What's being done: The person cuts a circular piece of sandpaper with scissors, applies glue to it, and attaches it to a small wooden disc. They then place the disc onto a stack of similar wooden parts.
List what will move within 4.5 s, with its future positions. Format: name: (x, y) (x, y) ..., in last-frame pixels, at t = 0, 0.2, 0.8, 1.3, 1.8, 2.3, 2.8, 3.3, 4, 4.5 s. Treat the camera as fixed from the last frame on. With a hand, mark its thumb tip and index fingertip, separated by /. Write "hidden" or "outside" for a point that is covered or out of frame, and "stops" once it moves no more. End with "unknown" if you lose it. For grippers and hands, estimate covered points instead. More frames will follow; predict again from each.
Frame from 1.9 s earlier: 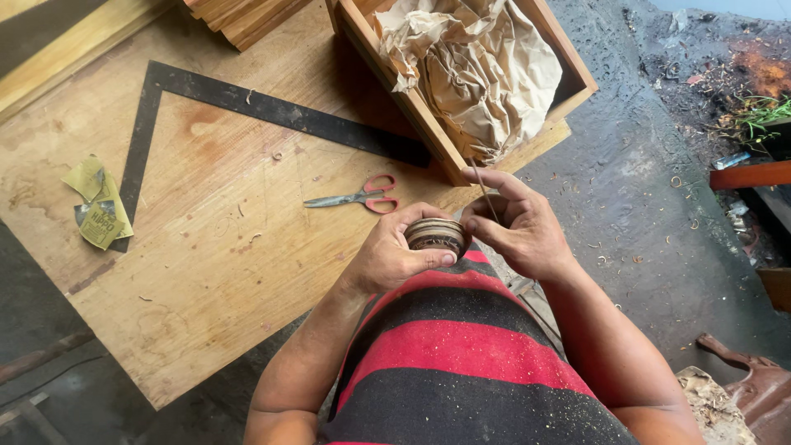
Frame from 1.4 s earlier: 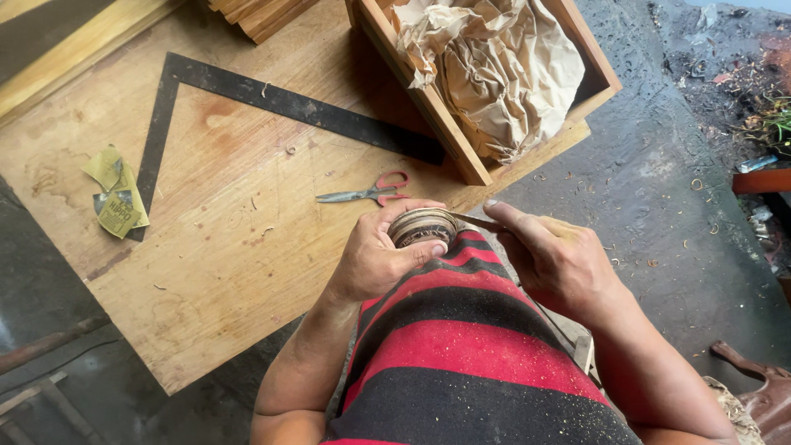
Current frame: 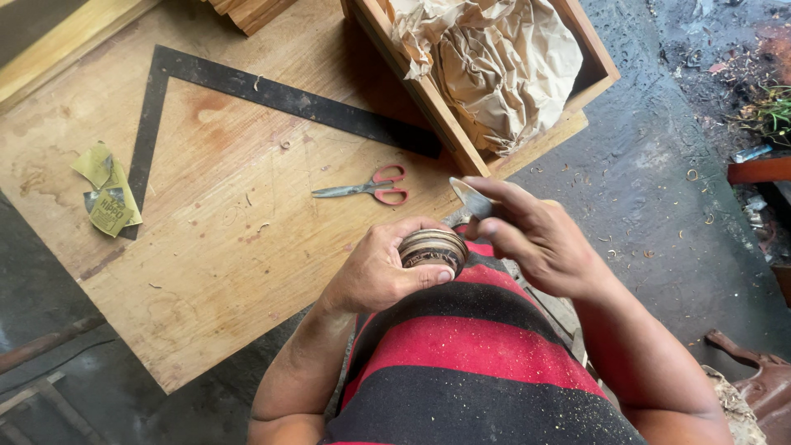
round sanding pad disc: (433, 251) (421, 241) (419, 241) (418, 239) (416, 230) (416, 225) (413, 231) (419, 240) (411, 231) (415, 225)
small knife: (477, 203) (482, 227) (482, 235) (476, 236) (473, 230) (473, 229) (469, 232) (467, 239) (463, 235) (466, 225)
left hand: (448, 276)/(453, 242) (440, 263)/(445, 223) (437, 263)/(440, 226) (436, 259)/(439, 224) (431, 251)/(435, 221) (428, 249)/(433, 220) (422, 256)/(431, 225) (427, 258)/(433, 232) (424, 253)/(431, 224) (423, 252)/(431, 224)
right hand: (482, 228)/(468, 182) (498, 246)/(484, 205) (498, 253)/(484, 205) (511, 259)/(477, 200) (500, 256)/(471, 195) (495, 256)/(469, 193) (492, 262)/(466, 200) (499, 263)/(457, 202) (484, 256)/(467, 192) (493, 257)/(463, 185)

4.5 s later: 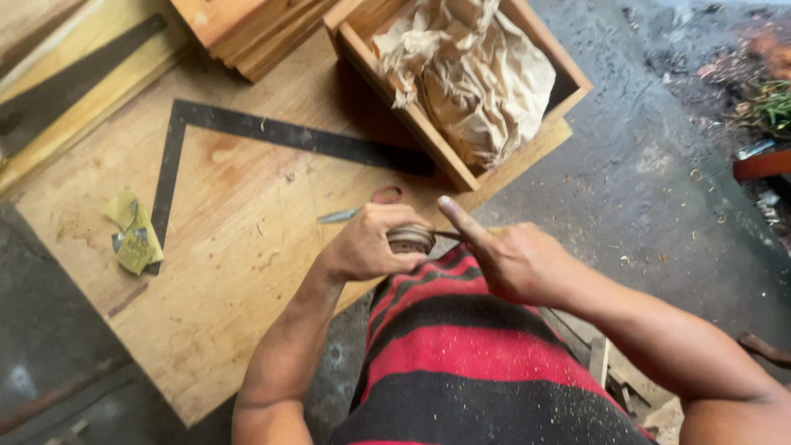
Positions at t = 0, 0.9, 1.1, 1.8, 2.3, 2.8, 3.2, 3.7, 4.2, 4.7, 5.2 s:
round sanding pad disc: (410, 239) (410, 245) (406, 240) (409, 221) (401, 222) (406, 206) (399, 191) (415, 188) (398, 188) (396, 194) (406, 187)
worn round sandpaper piece: hidden hidden hidden hidden (401, 222) (406, 206) (399, 191) (415, 188) (398, 188) (396, 194) (406, 187)
small knife: (457, 236) (449, 245) (453, 239) (448, 220) (461, 232) (458, 225) (446, 218) (454, 215) (449, 207) (445, 218) (448, 223)
left hand: (419, 262)/(425, 236) (415, 266)/(423, 245) (416, 258)/(423, 231) (430, 263)/(429, 212) (416, 227)/(412, 199) (423, 217)/(421, 194) (426, 186)/(418, 159) (437, 188)/(431, 158) (406, 172)/(413, 152) (406, 175)/(404, 163) (421, 176)/(418, 160)
right hand: (486, 264)/(451, 199) (471, 262)/(440, 214) (464, 252)/(450, 191) (474, 235)/(447, 185) (487, 243)/(454, 182) (470, 246)/(445, 177) (459, 231)/(450, 176) (466, 232)/(450, 168) (470, 225)/(454, 174) (454, 234)/(447, 174) (455, 238)/(451, 178)

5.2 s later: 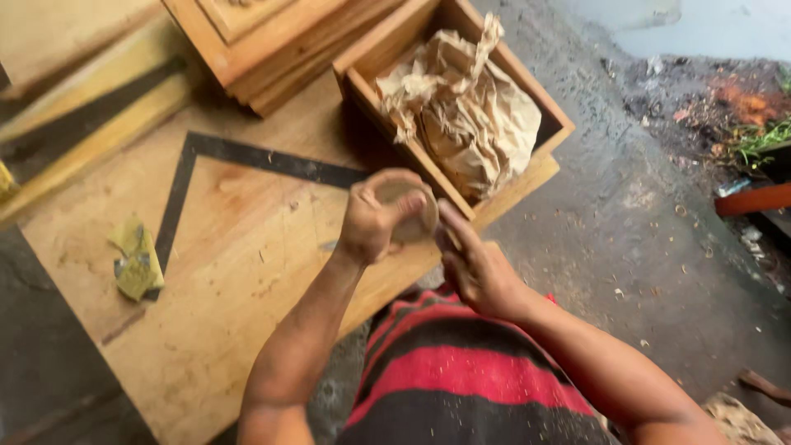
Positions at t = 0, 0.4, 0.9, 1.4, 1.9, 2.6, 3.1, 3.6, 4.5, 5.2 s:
round sanding pad disc: (405, 208) (405, 235) (409, 234) (421, 227) (419, 213) (418, 242) (424, 253) (435, 213) (434, 209) (448, 223)
worn round sandpaper piece: (405, 208) (405, 235) (409, 234) (421, 227) (419, 213) (418, 242) (424, 253) (433, 214) (428, 209) (449, 222)
small knife: (445, 241) (448, 252) (449, 250) (456, 245) (447, 241) (456, 246) (462, 256) (462, 247) (462, 232) (490, 237)
left hand: (419, 198)/(416, 183) (424, 238)/(426, 218) (431, 243)/(436, 222) (442, 226)/(443, 209) (435, 204)/(433, 190) (436, 254)/(437, 240) (442, 262)/(445, 247) (465, 228)/(422, 178) (448, 226)/(434, 200) (452, 251)/(450, 223)
right hand: (451, 256)/(447, 199) (454, 265)/(442, 202) (460, 260)/(444, 191) (455, 252)/(454, 184) (442, 249)/(452, 188) (455, 255)/(448, 186) (471, 263)/(451, 193) (460, 249)/(479, 185) (462, 246)/(474, 180) (516, 248)/(482, 206)

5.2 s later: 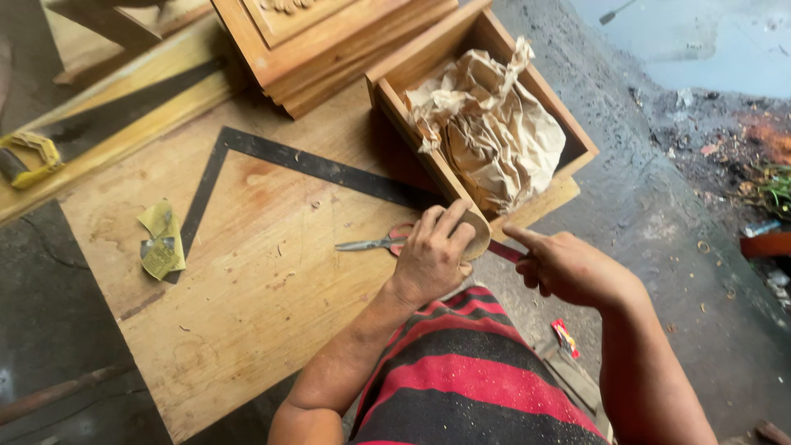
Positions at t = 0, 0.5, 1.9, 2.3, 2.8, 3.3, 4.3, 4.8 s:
round sanding pad disc: (466, 235) (430, 203) (496, 238) (499, 238) (489, 244) (481, 242) stops
worn round sandpaper piece: (467, 234) (431, 202) (500, 230) (503, 231) (489, 239) (477, 236) (478, 234) (471, 211)
small knife: (507, 252) (484, 239) (517, 200) (523, 201) (525, 207) (505, 206) (509, 205) (512, 206)
left hand: (468, 263)/(468, 235) (437, 220)/(426, 201) (496, 250)/(490, 240) (495, 247)/(491, 242) (489, 232)/(489, 224) (480, 254)/(482, 229) (482, 249)/(486, 226) (472, 214)/(472, 212)
right hand: (532, 266)/(501, 222) (500, 261)/(501, 212) (515, 257)/(497, 191) (522, 251)/(504, 192) (507, 255)/(497, 192) (502, 240)/(483, 218) (492, 241)/(492, 195) (488, 242)/(497, 192)

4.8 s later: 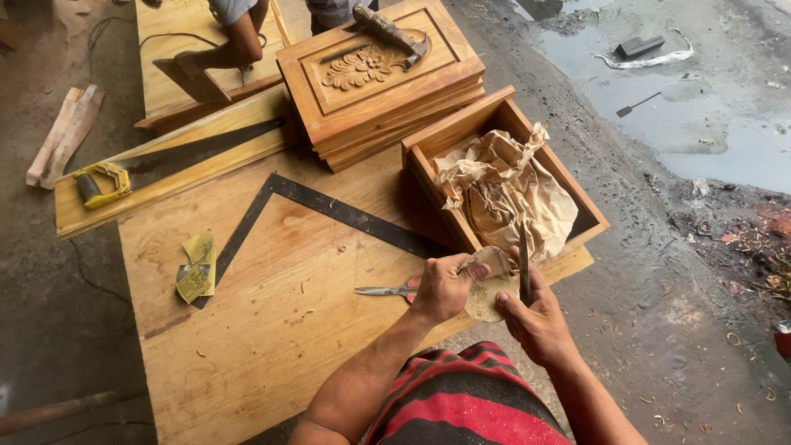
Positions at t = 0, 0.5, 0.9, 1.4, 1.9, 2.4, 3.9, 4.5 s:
round sanding pad disc: (492, 298) (491, 308) (503, 290) (504, 299) (505, 311) (507, 308) (473, 295) (384, 313)
worn round sandpaper piece: (486, 265) (492, 279) (493, 267) (481, 268) (486, 283) (471, 264) (416, 276) (394, 328)
small knife: (524, 263) (522, 267) (526, 255) (528, 261) (526, 265) (525, 259) (487, 260) (420, 267)
left hand: (486, 267)/(486, 265) (485, 285)/(491, 272) (493, 280)/(487, 267) (485, 282)/(484, 279) (483, 293)/(485, 285) (467, 267)/(478, 250) (442, 300)/(439, 279) (389, 327)/(375, 301)
right hand: (500, 294)/(511, 250) (505, 297)/(512, 253) (506, 293)/(521, 250) (510, 303)/(527, 245) (510, 312)/(521, 252) (511, 312)/(520, 259) (480, 303)/(479, 263) (417, 294)/(422, 262)

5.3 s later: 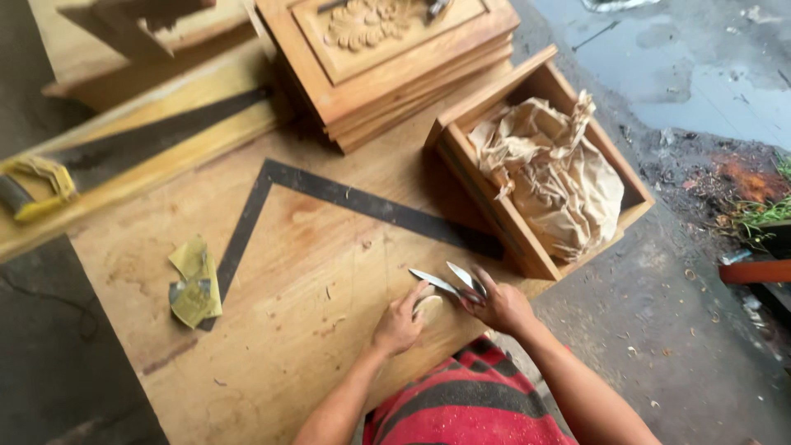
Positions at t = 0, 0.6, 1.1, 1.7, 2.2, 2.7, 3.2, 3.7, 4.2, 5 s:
round sanding pad disc: (424, 309) (517, 302) (698, 281) (710, 186) (781, 105) outside outside outside outside outside
worn round sandpaper piece: hidden hidden hidden (723, 181) outside (716, 8) outside hidden hidden hidden
small knife: (466, 278) (577, 285) (736, 254) outside outside outside outside outside outside outside
red-handled scissors: (452, 289) (556, 293) (727, 271) (707, 186) (779, 101) outside outside outside outside outside
left hand: (419, 311)/(422, 280) (517, 312)/(511, 282) (698, 276)/(693, 255) (711, 183)/(702, 172) (783, 99)/(768, 92) outside outside outside outside outside
right hand: (465, 303)/(478, 265) (572, 320)/(557, 274) (731, 297)/(740, 253) outside outside outside outside outside outside outside

